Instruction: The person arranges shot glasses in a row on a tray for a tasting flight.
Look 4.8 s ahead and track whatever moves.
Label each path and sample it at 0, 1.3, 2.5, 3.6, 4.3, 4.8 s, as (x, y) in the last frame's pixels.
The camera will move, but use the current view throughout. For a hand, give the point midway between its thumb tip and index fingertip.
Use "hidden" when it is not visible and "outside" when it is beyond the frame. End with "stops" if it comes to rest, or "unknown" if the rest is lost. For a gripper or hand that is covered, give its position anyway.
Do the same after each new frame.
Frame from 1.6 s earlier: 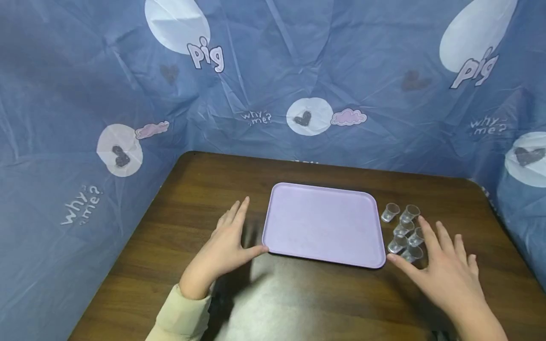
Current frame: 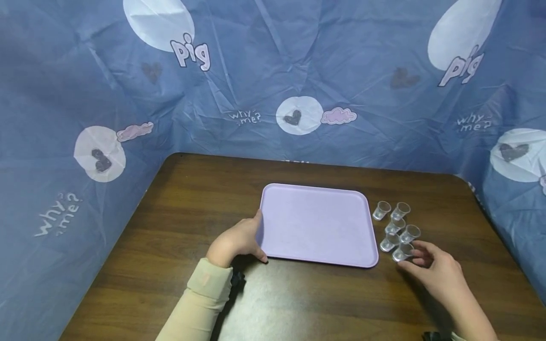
clear shot glass: (403, 252) (405, 254) (332, 229) (278, 211) (274, 215) (274, 217)
right hand: (396, 249) (390, 249) (323, 229) (274, 214) (270, 217) (287, 211)

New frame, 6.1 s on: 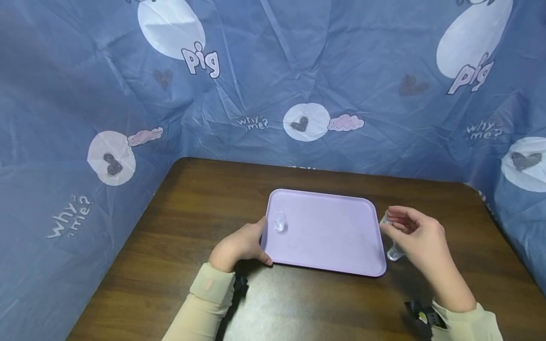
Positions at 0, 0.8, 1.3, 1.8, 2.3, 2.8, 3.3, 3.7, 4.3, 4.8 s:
clear shot glass: (418, 243) (418, 243) (418, 243) (418, 243) (417, 242) (418, 243) (425, 240) (425, 233) (405, 226) (382, 221)
right hand: (375, 215) (407, 230) (416, 234) (411, 242) (407, 242) (408, 242) (414, 238) (412, 231) (393, 225) (372, 222)

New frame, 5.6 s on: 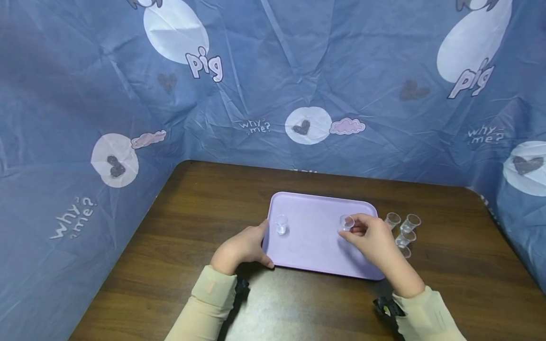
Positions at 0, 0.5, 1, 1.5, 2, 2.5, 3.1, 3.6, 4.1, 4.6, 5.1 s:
clear shot glass: (346, 224) (325, 225) (308, 225) (300, 226) stops
right hand: (337, 225) (318, 225) (302, 227) (295, 227) (294, 228) (295, 227) (306, 224) (322, 222) (343, 222) (365, 224) (382, 228)

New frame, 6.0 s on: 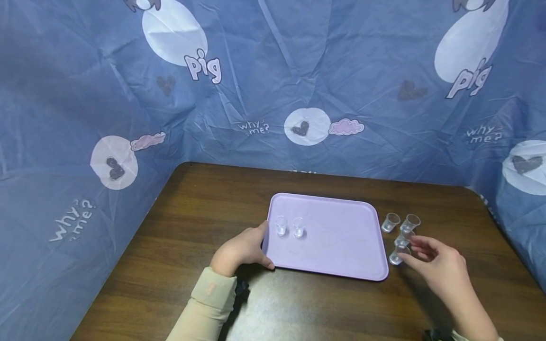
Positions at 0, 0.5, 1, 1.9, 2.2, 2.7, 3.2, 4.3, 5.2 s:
clear shot glass: (398, 256) (398, 256) (400, 255) (399, 254) (400, 253) (393, 247) (373, 240) (328, 230) (317, 228)
right hand: (395, 242) (394, 250) (391, 252) (390, 252) (390, 251) (383, 244) (364, 238) (323, 230) (312, 228)

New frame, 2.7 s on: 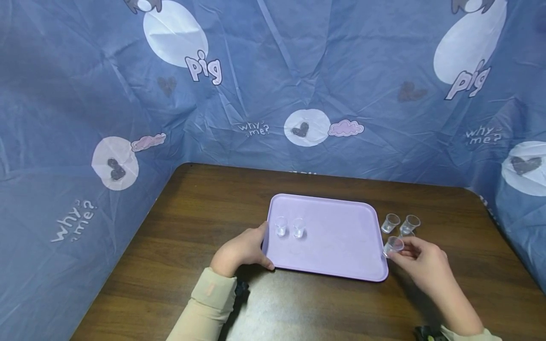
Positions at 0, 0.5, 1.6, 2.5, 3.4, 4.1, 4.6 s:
clear shot glass: (392, 247) (373, 241) (328, 230) (317, 229) stops
right hand: (383, 244) (364, 238) (323, 231) (312, 229) (314, 228) (326, 226) (340, 223)

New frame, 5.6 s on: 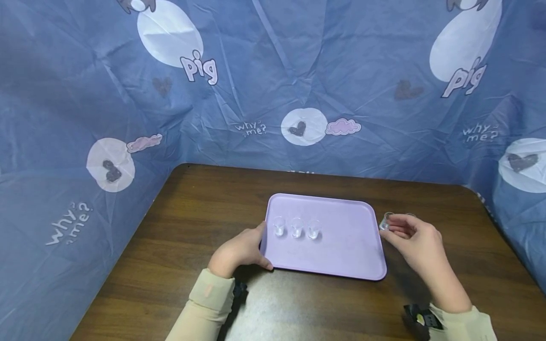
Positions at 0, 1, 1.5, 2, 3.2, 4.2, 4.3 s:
right hand: (376, 221) (401, 229) (400, 233) (397, 236) (392, 237) (390, 233) (388, 232)

